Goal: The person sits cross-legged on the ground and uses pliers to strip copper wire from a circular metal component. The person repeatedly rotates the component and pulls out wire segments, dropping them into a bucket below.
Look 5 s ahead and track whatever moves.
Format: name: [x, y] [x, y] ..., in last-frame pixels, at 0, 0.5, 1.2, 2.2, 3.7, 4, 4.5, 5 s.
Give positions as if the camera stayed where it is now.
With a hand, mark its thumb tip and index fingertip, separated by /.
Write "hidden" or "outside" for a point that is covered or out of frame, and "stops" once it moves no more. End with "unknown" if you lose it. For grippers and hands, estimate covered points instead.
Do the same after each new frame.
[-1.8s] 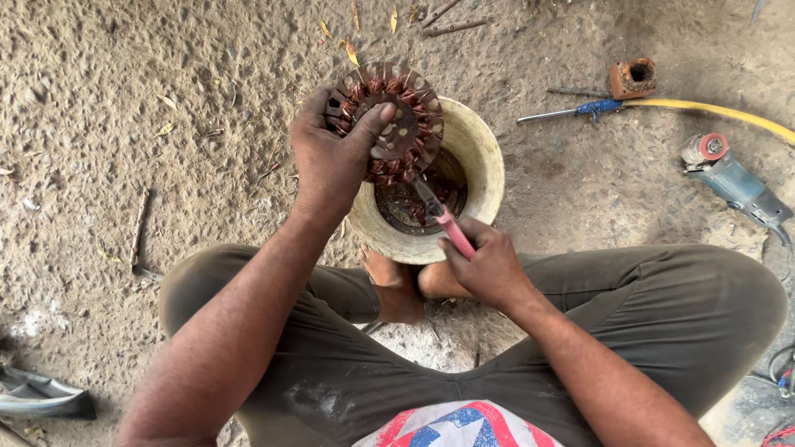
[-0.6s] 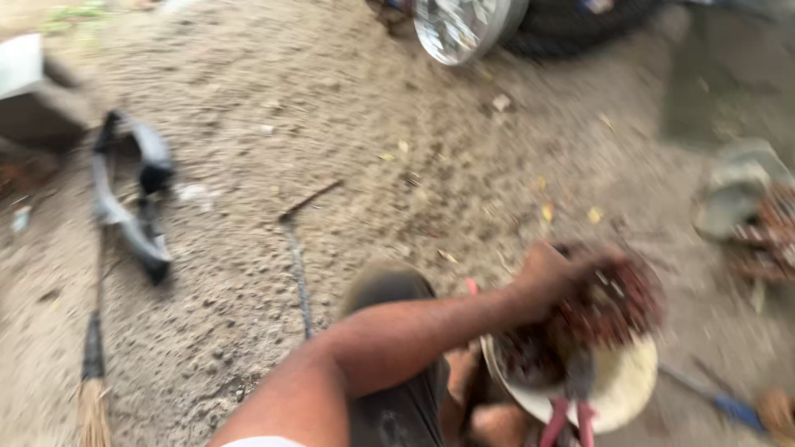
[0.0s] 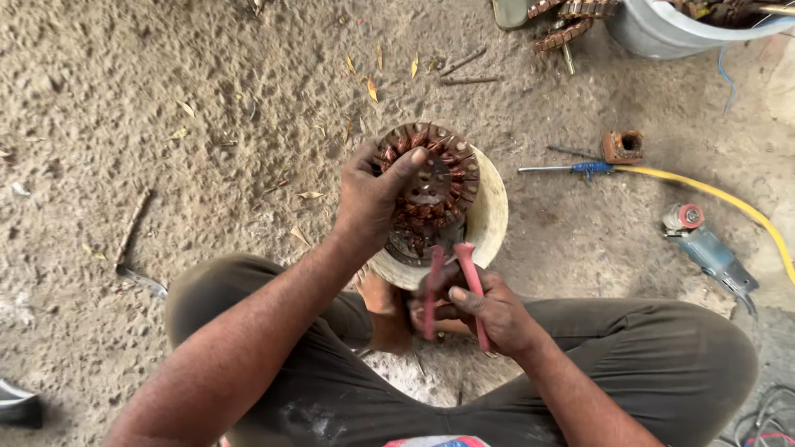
round metal stator with copper windings: [426, 174] [424, 193] [423, 181] [402, 193] [398, 182] [402, 177] [417, 171] [420, 168]
pink-handled pliers: [452, 258] [452, 263] [451, 270] [435, 266] [438, 291] [443, 271] [474, 261] [479, 231]
left hand: [418, 156]/[409, 146] [428, 166]/[408, 164] [416, 155]/[400, 156] [380, 137]/[401, 167] [383, 135]/[383, 157] [399, 137]/[386, 152] [418, 151]/[407, 135] [429, 158]/[396, 148]
right hand: [456, 290]/[432, 283] [451, 305]/[435, 282] [472, 326]/[428, 291] [452, 332]/[416, 290] [458, 327]/[427, 324] [445, 318]/[435, 317] [459, 314]/[448, 313] [470, 265]/[478, 247]

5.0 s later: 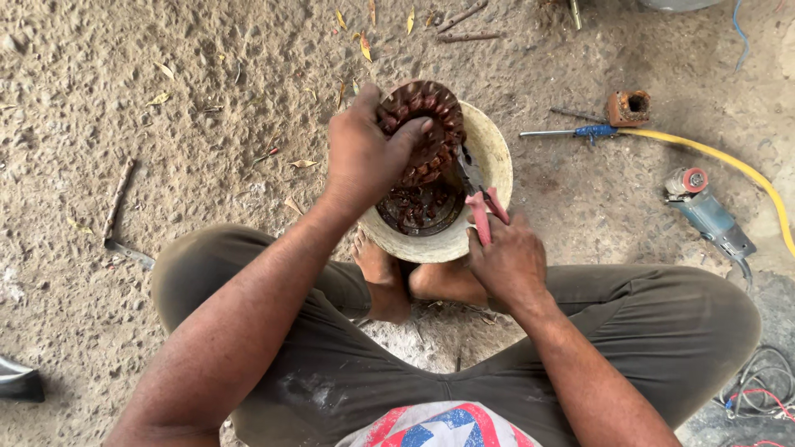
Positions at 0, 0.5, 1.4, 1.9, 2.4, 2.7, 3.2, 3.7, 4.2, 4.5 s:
round metal stator with copper windings: [420, 132] [401, 174] [390, 181] [399, 187] [384, 153] [392, 163] [405, 173] [400, 166] [394, 142] [379, 141]
pink-handled pliers: [479, 199] [450, 262] [472, 211] [463, 227] [456, 222] [457, 230] [470, 236] [440, 275] [456, 233] [457, 215]
left hand: [429, 121]/[394, 111] [378, 89]/[404, 130] [423, 156]/[382, 148] [421, 152]/[391, 156] [373, 94]/[379, 128] [388, 102]/[399, 136] [407, 116]/[418, 149] [390, 98]/[404, 129] [394, 88]/[376, 120] [390, 85]/[361, 116]
right hand: [470, 234]/[478, 216] [459, 325]/[443, 333] [471, 239]/[483, 236] [467, 276]/[448, 263] [455, 267]/[446, 243] [457, 269]/[452, 250] [467, 264]/[479, 212] [438, 346]/[427, 331] [450, 268]/[455, 259] [459, 226]/[471, 217]

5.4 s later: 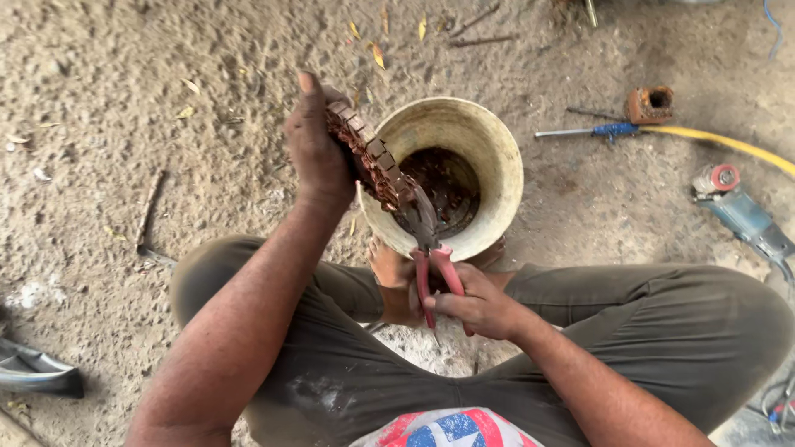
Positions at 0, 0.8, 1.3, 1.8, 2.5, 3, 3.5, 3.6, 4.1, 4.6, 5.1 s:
round metal stator with copper windings: [366, 155] [424, 163] [423, 176] [400, 161] [420, 161] [392, 145] [398, 146] [396, 139] [396, 147] [408, 170] [415, 178]
pink-handled pliers: [432, 253] [456, 254] [475, 213] [446, 237] [457, 234] [459, 226] [467, 235] [468, 239] [451, 233] [468, 233] [463, 263]
left hand: [307, 83]/[342, 106] [441, 154]/[422, 127] [452, 154]/[403, 137] [402, 121]/[379, 140] [442, 143]/[402, 134] [395, 107]/[366, 128] [398, 106]/[376, 122] [394, 98]/[372, 116] [368, 99]/[383, 120] [390, 122]/[408, 149] [407, 132]/[411, 153]
right hand: [430, 305]/[410, 274] [449, 302]/[440, 279] [478, 235]/[498, 203] [465, 289]/[438, 262] [471, 278]/[464, 242] [462, 263]/[457, 244] [471, 277]/[463, 263] [477, 276]/[467, 257] [461, 280]/[446, 249] [469, 260]/[462, 203] [448, 295]/[446, 292]

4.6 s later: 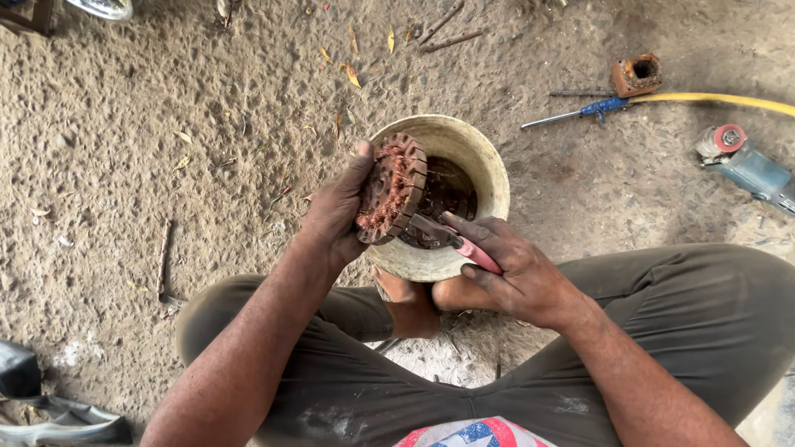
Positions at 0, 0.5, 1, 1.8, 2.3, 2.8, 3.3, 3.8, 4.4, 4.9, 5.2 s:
round metal stator with copper windings: [391, 189] [399, 196] [381, 167] [411, 175] [375, 165] [371, 163] [424, 192] [403, 193] [388, 188] [407, 193] [397, 184]
pink-handled pliers: [460, 243] [462, 271] [462, 243] [484, 228] [462, 255] [442, 271] [461, 265] [491, 258] [449, 231] [467, 241] [461, 248]
left hand: [364, 147]/[390, 167] [382, 154]/[393, 171] [362, 134]/[354, 145] [414, 152]/[386, 148] [361, 136]/[342, 149] [348, 133]/[338, 148] [408, 154]/[418, 165] [361, 142]/[430, 161] [362, 134]/[412, 161] [404, 144]/[418, 163] [378, 116]/[401, 147]
right hand: [464, 270]/[449, 214] [451, 306]/[451, 302] [457, 281]/[463, 285] [480, 248]/[506, 228] [475, 293]/[479, 295] [456, 307]/[431, 287] [472, 313]/[449, 291] [480, 276]/[489, 259] [466, 274]/[462, 237] [479, 276]/[475, 250] [467, 287]/[466, 272]

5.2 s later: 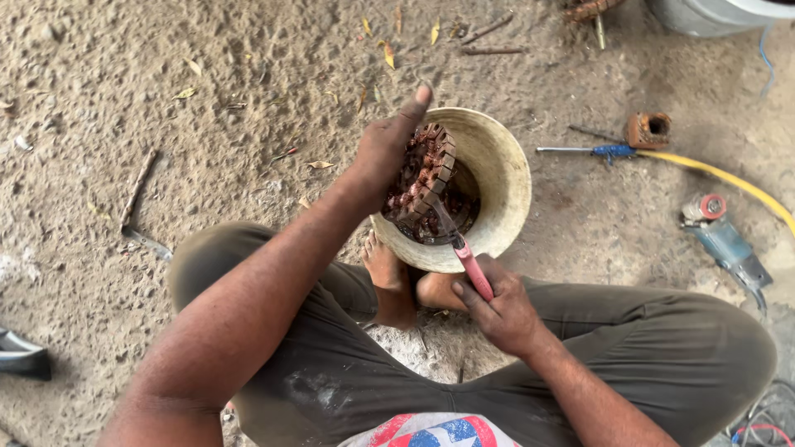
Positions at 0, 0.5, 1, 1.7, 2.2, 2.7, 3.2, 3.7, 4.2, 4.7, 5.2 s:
round metal stator with copper windings: [419, 171] [415, 162] [381, 153] [407, 194] [420, 155] [451, 152] [453, 173] [418, 148] [435, 163] [406, 177] [408, 187]
pink-handled pliers: [462, 248] [448, 262] [431, 250] [460, 249] [456, 248] [488, 240] [497, 207] [472, 231] [480, 232] [452, 247] [458, 248]
left hand: [422, 98]/[429, 137] [369, 94]/[381, 138] [358, 80]/[385, 108] [435, 128]/[424, 160] [402, 88]/[402, 121] [444, 121]/[427, 107] [467, 162]/[439, 137] [427, 123]/[402, 120] [421, 112]/[425, 136] [408, 112]/[434, 162] [438, 132]/[427, 149]
right hand: [461, 286]/[461, 272] [478, 311]/[482, 342] [423, 316]/[439, 325] [476, 290]/[461, 254] [452, 321]/[436, 318] [487, 322]/[473, 317] [496, 253]/[501, 235] [483, 293]/[456, 264] [489, 304]/[455, 251] [461, 296]/[454, 251] [464, 294]/[469, 280]

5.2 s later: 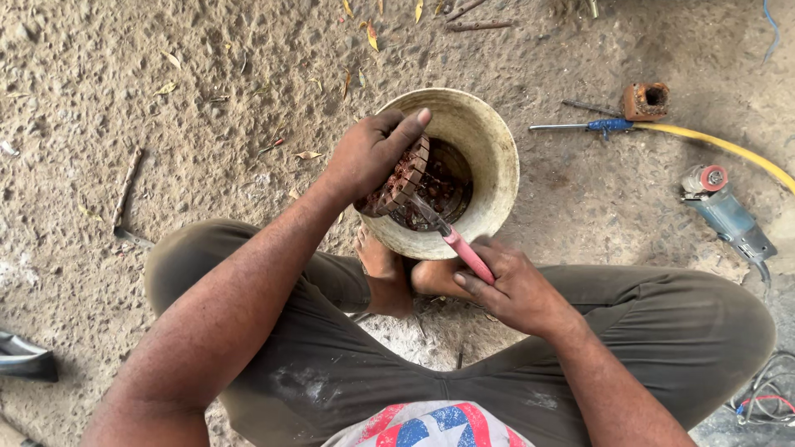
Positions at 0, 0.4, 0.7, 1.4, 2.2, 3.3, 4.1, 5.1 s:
round metal stator with copper windings: [395, 174] [393, 169] [391, 172] [397, 185] [409, 158] [408, 137] [391, 167] [410, 180]
pink-handled pliers: [450, 233] [452, 229] [445, 228] [444, 247] [475, 231] [434, 240] [442, 228] [454, 253]
left hand: [422, 115]/[414, 134] [400, 94]/[427, 123] [400, 96]/[427, 130] [434, 120]/[430, 131] [432, 125]/[413, 129] [412, 89]/[387, 103] [391, 97]/[423, 149] [425, 121]/[434, 155]
right hand: [458, 280]/[462, 266] [455, 272]/[451, 247] [457, 277]/[448, 234] [444, 295]/[449, 282] [464, 257]/[468, 248] [443, 300]/[419, 282] [449, 275]/[448, 243] [445, 309]/[466, 312]

